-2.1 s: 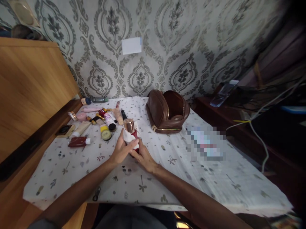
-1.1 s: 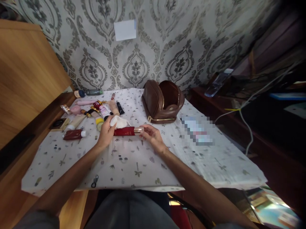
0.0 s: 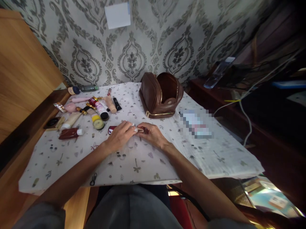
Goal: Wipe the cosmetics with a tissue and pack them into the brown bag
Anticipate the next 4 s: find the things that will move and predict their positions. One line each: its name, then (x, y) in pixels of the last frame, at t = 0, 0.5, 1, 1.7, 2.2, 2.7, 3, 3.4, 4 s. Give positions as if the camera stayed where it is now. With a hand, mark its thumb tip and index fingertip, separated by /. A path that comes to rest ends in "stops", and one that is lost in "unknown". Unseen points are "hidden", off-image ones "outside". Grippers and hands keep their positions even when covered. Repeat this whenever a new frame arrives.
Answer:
white tissue: (134, 128) (133, 129) (116, 129) (108, 131) (123, 132) (134, 132) (128, 133) (116, 133) (109, 136)
left hand: (135, 132)/(136, 130) (130, 131)/(133, 133) (115, 131)/(118, 132) (108, 131)/(112, 132) (121, 132)/(123, 134) (134, 132)/(134, 134) (128, 132)/(129, 134) (116, 133)/(118, 133) (110, 136)/(112, 135)

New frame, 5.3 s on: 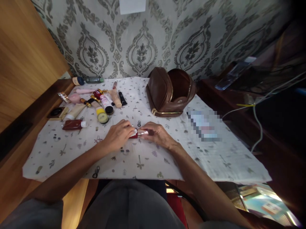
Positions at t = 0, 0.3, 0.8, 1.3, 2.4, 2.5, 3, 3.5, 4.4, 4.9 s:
white tissue: (134, 132) (123, 132) (114, 134) (127, 135) (126, 136) (122, 137) (111, 139) (111, 134) (136, 132) (109, 135)
left hand: (134, 130)/(133, 134) (124, 131)/(124, 132) (114, 132)/(115, 132) (126, 135)/(125, 137) (126, 134)/(125, 136) (122, 134)/(121, 136) (113, 137)/(114, 136) (115, 132)/(115, 133) (133, 135)/(134, 136) (112, 132)/(114, 132)

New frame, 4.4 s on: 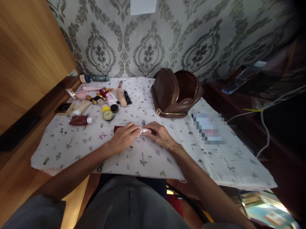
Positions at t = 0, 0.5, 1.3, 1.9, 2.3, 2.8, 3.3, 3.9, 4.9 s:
red cosmetic bottle with gold cap: (134, 130) (134, 132) (133, 132) (135, 136) (132, 136) (133, 137) (136, 137) (134, 137) (137, 133)
white tissue: (141, 130) (114, 132) (143, 133) (130, 137) (112, 135) (121, 135) (138, 136) (118, 140) (133, 139)
left hand: (138, 133)/(138, 134) (117, 129)/(119, 129) (144, 130)/(141, 134) (130, 137)/(133, 136) (116, 133)/(117, 134) (125, 131)/(126, 134) (140, 133)/(141, 135) (122, 140)/(125, 132) (139, 130)/(136, 131)
right hand: (143, 133)/(142, 129) (144, 134)/(142, 130) (142, 137)/(143, 132) (141, 139)/(142, 135) (141, 139)/(142, 135) (141, 139)/(142, 135) (141, 140)/(142, 136) (141, 141)/(140, 135) (141, 135)/(141, 132)

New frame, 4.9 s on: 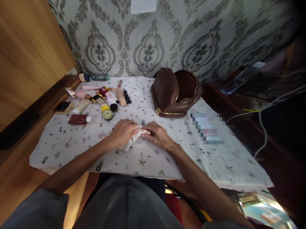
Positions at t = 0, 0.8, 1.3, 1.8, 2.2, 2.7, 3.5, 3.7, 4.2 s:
white tissue: (132, 139) (115, 141) (122, 143) (128, 141) (127, 143) (113, 144) (118, 140) (128, 142) (128, 142)
left hand: (139, 129)/(135, 131) (118, 134)/(121, 130) (128, 133)/(124, 136) (135, 130)/(135, 130) (132, 135)/(130, 134) (118, 137)/(117, 135) (123, 130)/(119, 128) (135, 130)/(132, 128) (132, 130)/(129, 131)

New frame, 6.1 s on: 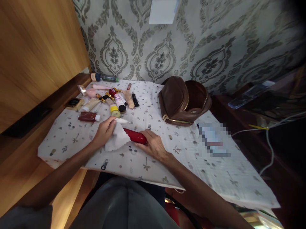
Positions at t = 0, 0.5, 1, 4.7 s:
red cosmetic bottle with gold cap: (136, 137) (145, 139) (150, 137) hidden
white tissue: (118, 136) (128, 142) hidden hidden
left hand: (117, 122)/(120, 123) (134, 123)/(128, 133) unknown
right hand: (134, 143)/(137, 136) (139, 144)/(142, 137) (151, 141)/(153, 130) unknown

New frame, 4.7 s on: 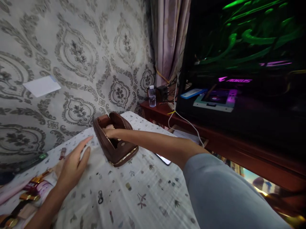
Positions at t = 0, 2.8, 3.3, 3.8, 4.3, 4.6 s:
left hand: (90, 149)/(92, 138) (97, 149)/(101, 135) (98, 149)/(102, 135) (99, 148)/(103, 134) (100, 150)/(104, 135) (95, 172)/(100, 160)

